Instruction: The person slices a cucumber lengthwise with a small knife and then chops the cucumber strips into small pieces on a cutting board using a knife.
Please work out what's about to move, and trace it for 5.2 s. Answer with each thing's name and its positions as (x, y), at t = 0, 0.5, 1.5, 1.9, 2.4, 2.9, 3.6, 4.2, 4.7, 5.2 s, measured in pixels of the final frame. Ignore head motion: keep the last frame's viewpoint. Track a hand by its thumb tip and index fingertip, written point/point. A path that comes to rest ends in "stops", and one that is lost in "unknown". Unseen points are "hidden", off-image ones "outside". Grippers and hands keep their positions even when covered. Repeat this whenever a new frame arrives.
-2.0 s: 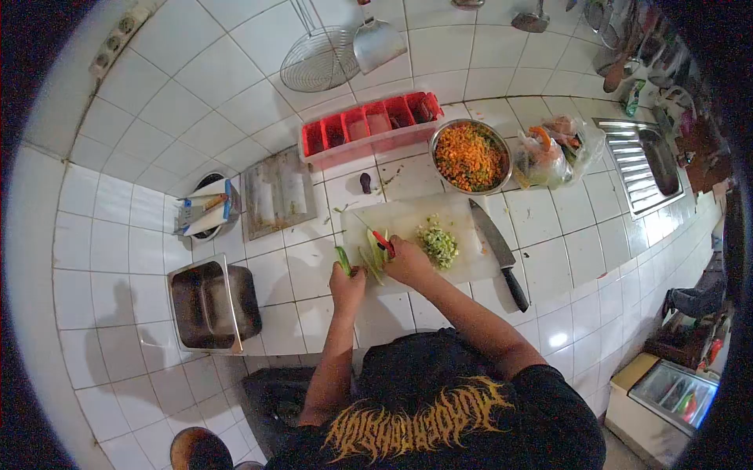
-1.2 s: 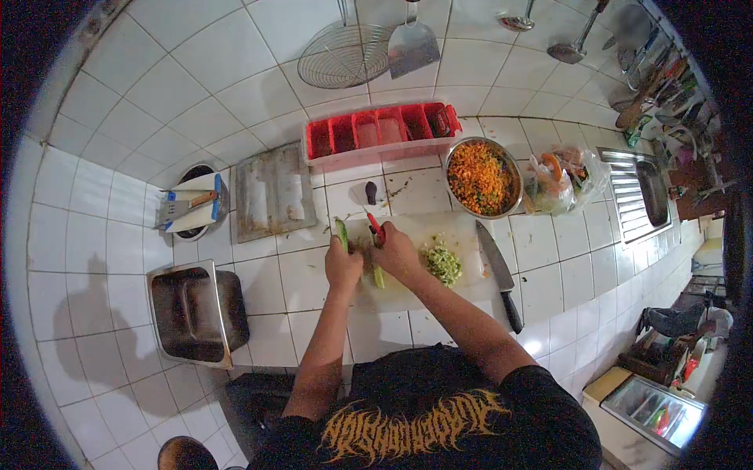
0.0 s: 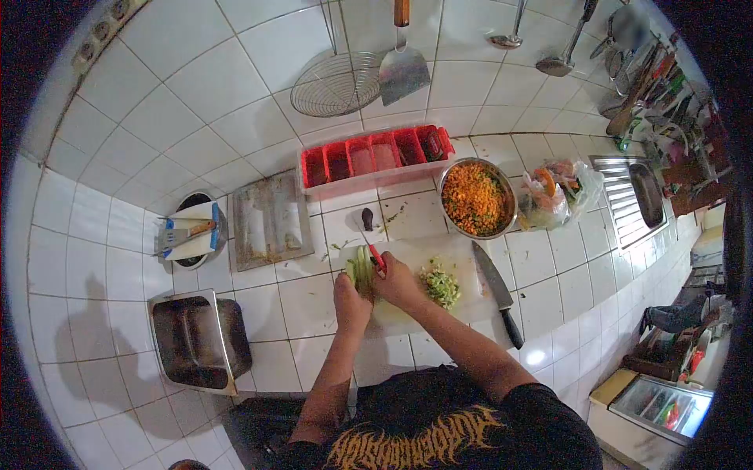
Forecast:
small red-handled knife: (373, 251) (402, 280) (405, 296) (404, 282) (392, 289) (395, 291) (397, 320) (401, 321) (410, 315) (395, 318)
long cucumber wedge: (351, 273) (367, 295) (384, 311) (383, 311) (378, 315) (378, 320) (377, 317) (376, 315) (385, 309) (382, 314)
left hand: (367, 290)/(353, 279) (375, 305)/(374, 308) (371, 309)/(364, 299) (364, 323)/(360, 318) (366, 322)/(359, 313) (369, 319)/(362, 309) (372, 315)/(361, 307) (359, 320)/(353, 313) (359, 310)/(354, 303) (365, 310)/(361, 303)
right hand: (374, 271)/(382, 266) (401, 305)/(410, 302) (409, 325)/(414, 314) (406, 304)/(408, 303) (393, 312)/(396, 310) (397, 315)/(400, 310) (405, 341)/(405, 327) (406, 341)/(407, 329) (418, 330)/(418, 319) (404, 330)/(398, 315)

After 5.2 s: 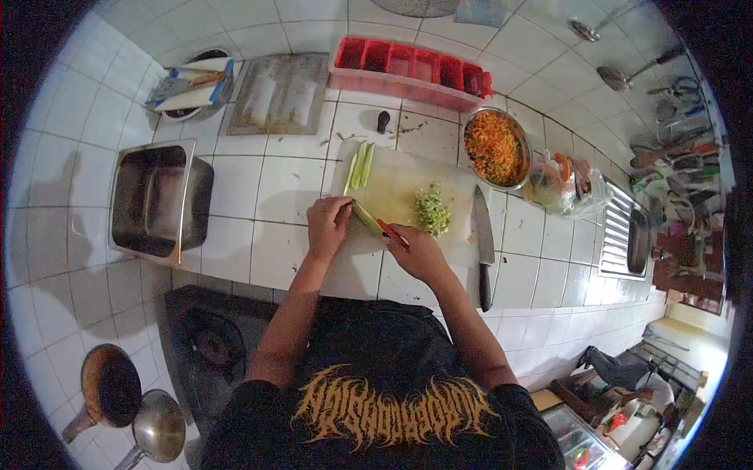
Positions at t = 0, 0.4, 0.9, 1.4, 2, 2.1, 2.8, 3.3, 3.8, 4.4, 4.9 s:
small red-handled knife: (381, 224) (384, 225) (386, 224) (382, 221) (380, 221) (381, 223) (378, 230) (384, 236) (390, 241) (393, 244) (396, 246)
left hand: (349, 208)/(348, 199) (348, 208)/(348, 199) (349, 207)/(347, 199) (346, 207)/(348, 198) (348, 206)/(350, 198) (349, 206)/(350, 199) (353, 228)/(353, 204) (355, 226)/(353, 202) (357, 226)/(352, 203) (367, 229)/(354, 203) (367, 228)/(359, 206)
right hand: (387, 239)/(384, 223) (389, 241)/(387, 225) (391, 235)/(390, 227) (387, 235)/(386, 225) (387, 234)/(394, 234) (386, 236)/(394, 236) (382, 247)/(390, 246) (390, 252)/(397, 250) (396, 258)/(402, 257) (400, 260)/(405, 259) (402, 264)/(408, 261)

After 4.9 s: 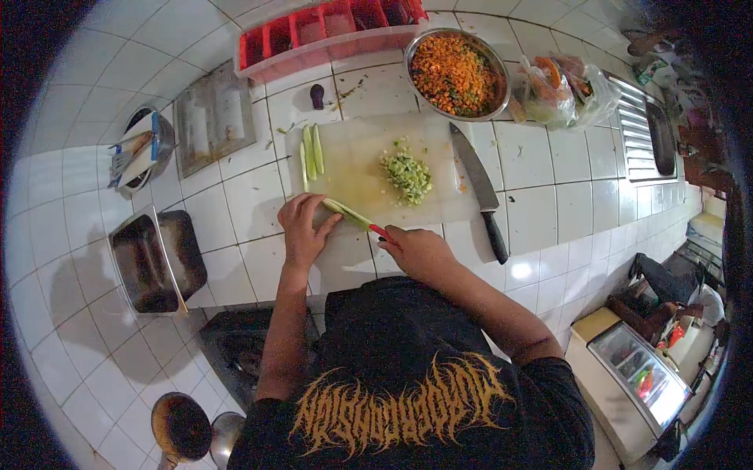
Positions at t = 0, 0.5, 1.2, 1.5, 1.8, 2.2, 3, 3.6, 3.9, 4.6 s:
small red-handled knife: (372, 227) (377, 230) (381, 228) (393, 230) (406, 232) (425, 238) (360, 184) stops
long cucumber wedge: (347, 213) (350, 216) (357, 218) (361, 219) (360, 218) (363, 217) (345, 209) (353, 229) (353, 229) (350, 206)
left hand: (338, 217)/(321, 197) (335, 216)/(324, 201) (338, 221)/(340, 210) (337, 220)/(339, 211) (338, 221)/(340, 211) (338, 220)/(341, 210) (339, 232)/(334, 223) (322, 183)/(316, 182) (332, 211)/(325, 208) (356, 230)/(349, 224)
right hand: (383, 246)/(393, 238) (390, 248)/(397, 240) (395, 245)/(402, 235) (407, 246)/(416, 239) (420, 249)/(426, 238) (439, 256)/(439, 243) (355, 218)/(370, 216) (356, 219)/(372, 207) (356, 221)/(373, 213) (358, 217)/(363, 209)

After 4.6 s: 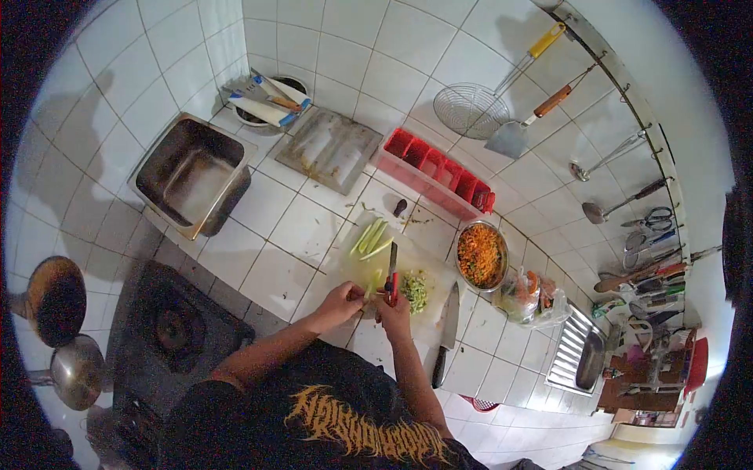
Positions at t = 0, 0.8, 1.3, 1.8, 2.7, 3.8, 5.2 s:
small red-handled knife: (393, 274) (386, 291) (382, 287) (379, 292) (388, 332) (388, 269) (396, 302)
left hand: (365, 303)/(360, 296) (373, 275)/(368, 268) (373, 276)/(370, 270) (374, 274)/(370, 272) (372, 273)/(368, 272) (370, 285)/(363, 276) (365, 282)/(359, 276)
right hand: (376, 295)/(380, 293) (384, 310)/(392, 290) (379, 306)/(390, 287) (374, 313)/(387, 294) (385, 359)/(392, 335) (377, 287)/(388, 283) (391, 322)/(396, 316)

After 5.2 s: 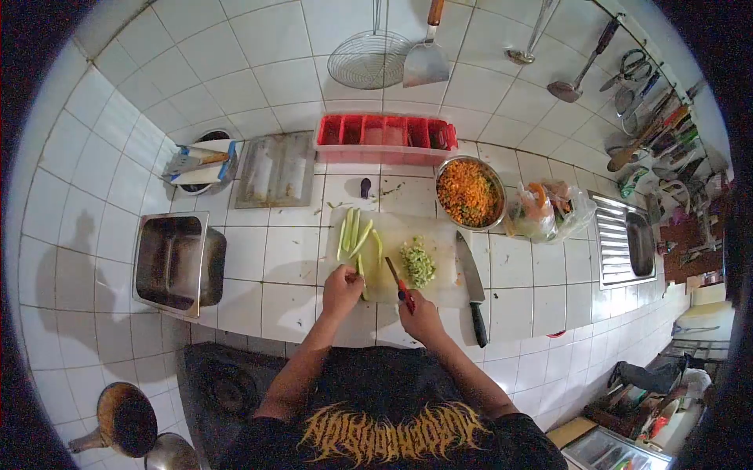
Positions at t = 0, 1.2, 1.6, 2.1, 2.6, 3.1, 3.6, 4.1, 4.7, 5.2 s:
small red-handled knife: (399, 283) (382, 283) (376, 282) (396, 278) (377, 279) (368, 279) (368, 281) (368, 278) (372, 281) (387, 291)
long cucumber wedge: (361, 277) (365, 278) (365, 279) (357, 279) (364, 277) (363, 273) (361, 272) (361, 270) (366, 277) (379, 287)
right hand: (402, 304)/(406, 296) (386, 304)/(391, 286) (378, 305)/(385, 279) (398, 298)/(404, 280) (384, 305)/(387, 281) (377, 305)/(378, 278) (378, 306)/(375, 277) (380, 307)/(375, 276) (382, 304)/(380, 280) (397, 306)/(393, 285)

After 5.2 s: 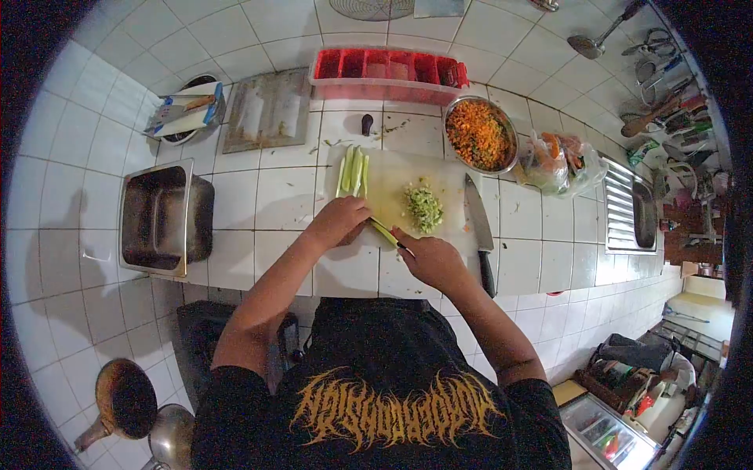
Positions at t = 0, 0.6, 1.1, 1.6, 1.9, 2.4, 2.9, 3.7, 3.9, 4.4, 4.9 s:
small red-handled knife: (392, 235) (396, 239) (411, 245) (408, 249) (410, 251) (419, 262) (429, 275) (405, 197) (390, 200) (415, 184) (390, 147)
long cucumber wedge: (382, 231) (386, 234) (391, 236) (394, 239) (395, 239) (394, 240) (394, 236) (388, 228) (379, 234) (361, 235) (362, 173)
left hand: (362, 222)/(369, 215) (366, 225)/(369, 220) (369, 227)/(369, 219) (377, 234)/(382, 227) (378, 235)/(381, 228) (380, 233)/(380, 229) (380, 234)/(381, 228) (384, 237)/(378, 235) (379, 240)/(375, 236) (365, 229)/(364, 227) (367, 183)/(360, 179)
right hand: (404, 252)/(399, 229) (411, 257)/(402, 232) (427, 266)/(418, 243) (418, 270)/(414, 245) (418, 275)/(416, 249) (430, 289)/(425, 259) (435, 298)/(434, 270) (390, 229)/(397, 235) (380, 233)/(388, 233) (397, 216)/(409, 222) (376, 174)/(385, 175)

